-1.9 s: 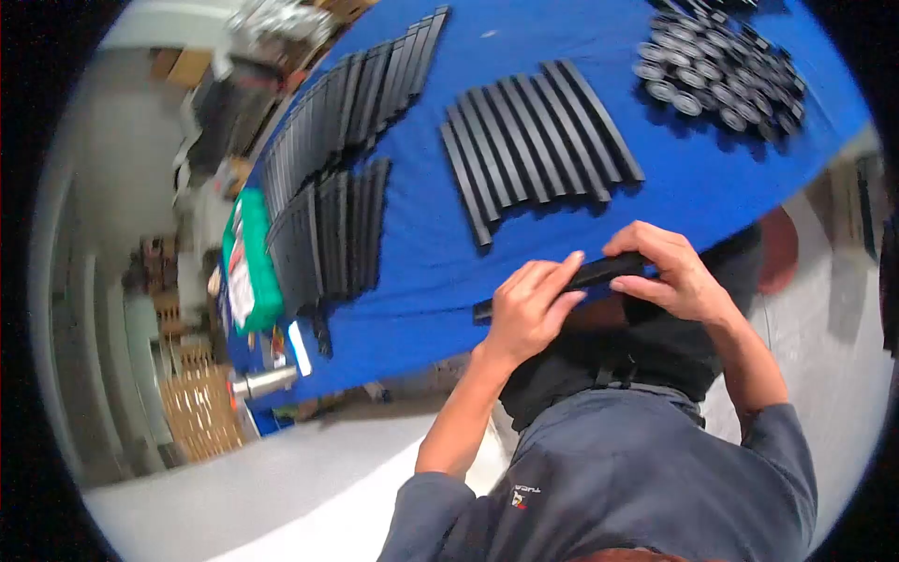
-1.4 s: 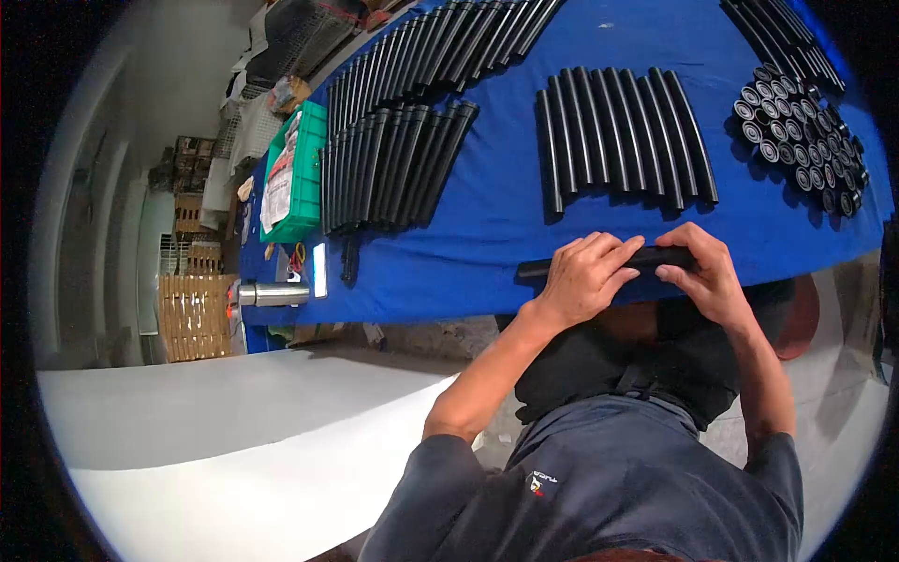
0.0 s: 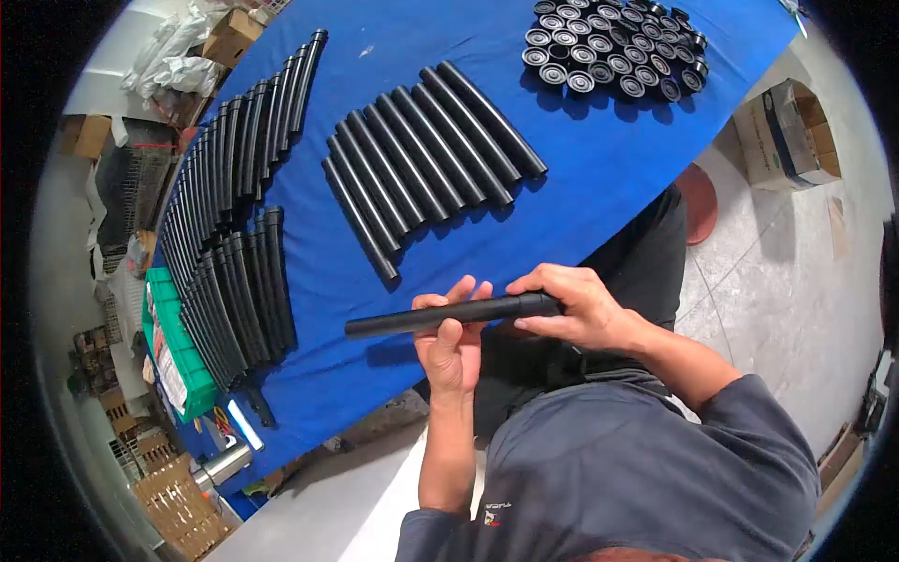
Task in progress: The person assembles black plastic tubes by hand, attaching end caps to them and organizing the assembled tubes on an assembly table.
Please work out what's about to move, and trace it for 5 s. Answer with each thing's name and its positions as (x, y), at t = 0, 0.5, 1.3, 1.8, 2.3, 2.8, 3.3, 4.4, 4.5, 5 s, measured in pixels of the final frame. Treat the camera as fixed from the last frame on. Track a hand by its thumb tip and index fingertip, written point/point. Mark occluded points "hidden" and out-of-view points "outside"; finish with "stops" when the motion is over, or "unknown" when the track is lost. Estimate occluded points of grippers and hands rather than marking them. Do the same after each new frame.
round black end cap: (541, 303) (525, 305) (538, 287) (539, 279) (540, 273) (543, 278) (544, 296) stops
right hand: (524, 326)/(515, 288) (506, 329)/(499, 296) (518, 309)/(511, 282) (520, 301)/(513, 267) (520, 297)/(510, 245) (520, 304)/(518, 279) (523, 317)/(517, 282) stops

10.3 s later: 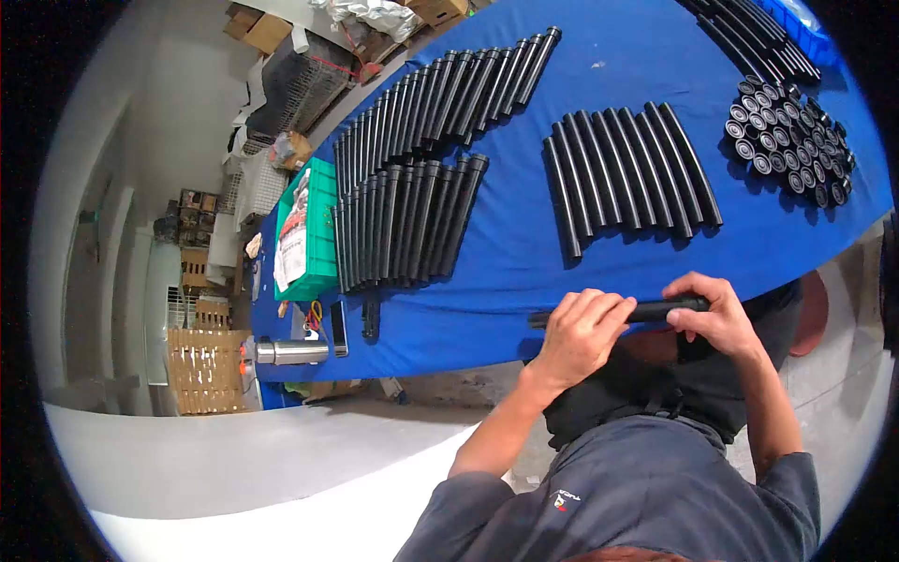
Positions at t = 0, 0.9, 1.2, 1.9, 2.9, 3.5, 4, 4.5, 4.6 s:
black plastic tube: (612, 313) (461, 219) stops
round black end cap: (695, 303) (478, 164) stops
black plastic tube: (562, 197) (562, 197) (562, 197) (562, 197) (560, 196) (507, 207) (567, 306) (618, 325) (619, 325)
left hand: (622, 328)/(629, 302) (444, 209)/(430, 198) (454, 203)/(436, 189) (530, 211)/(527, 206) (573, 216)/(567, 204) (516, 216)/(495, 195) (558, 323)/(562, 302) (603, 337)/(604, 310) (603, 339)/(603, 312)
right hand: (674, 315)/(669, 290) (689, 286)/(693, 270) (690, 289)/(694, 273) (739, 158)/(760, 139) (727, 257)/(743, 218) (703, 268)/(707, 253) (641, 347)/(648, 292) (650, 345)/(649, 313) (653, 344)/(651, 311)

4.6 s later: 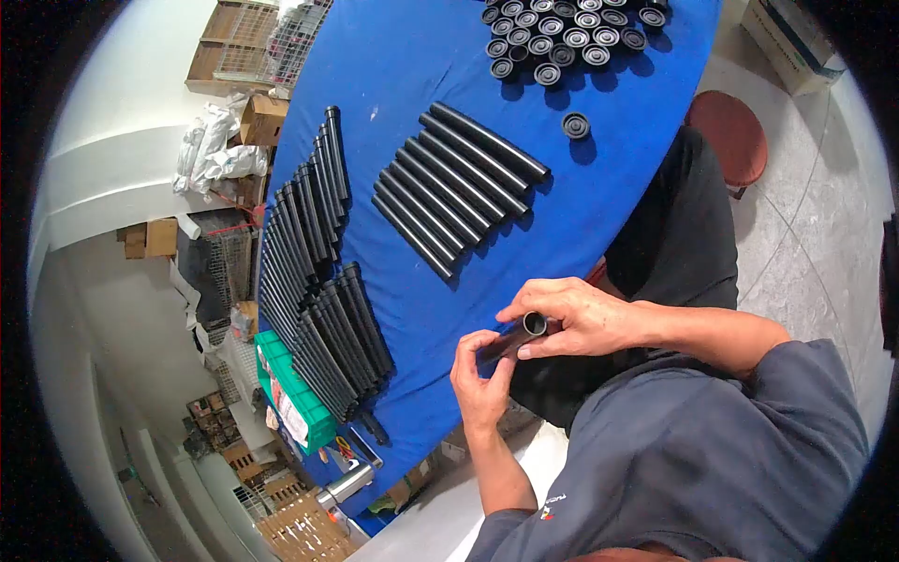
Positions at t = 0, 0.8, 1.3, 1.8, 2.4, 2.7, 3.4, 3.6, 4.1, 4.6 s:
black plastic tube: (508, 341) (482, 344) (493, 343) (505, 340) (477, 334) (466, 319) (466, 323) (461, 326) (454, 330) (452, 331)
round black end cap: (575, 125) (575, 125) (575, 125) (575, 125) (575, 125) (575, 125) (535, 274) (527, 284) (515, 294) (508, 297)
left hand: (510, 356)/(493, 336) (458, 357)/(467, 339) (475, 360)/(482, 327) (507, 352)/(491, 335) (482, 351)/(483, 309) (475, 324)/(470, 299) (488, 325)/(468, 304) (481, 325)/(461, 303) stops
right hand: (524, 355)/(511, 323) (531, 352)/(492, 314) (516, 355)/(522, 324) (528, 361)/(513, 306) (512, 326)/(509, 310) (548, 230)/(523, 176) (535, 297)/(522, 267) (526, 303)/(511, 275) (516, 311)/(500, 285) (510, 314)/(494, 288)

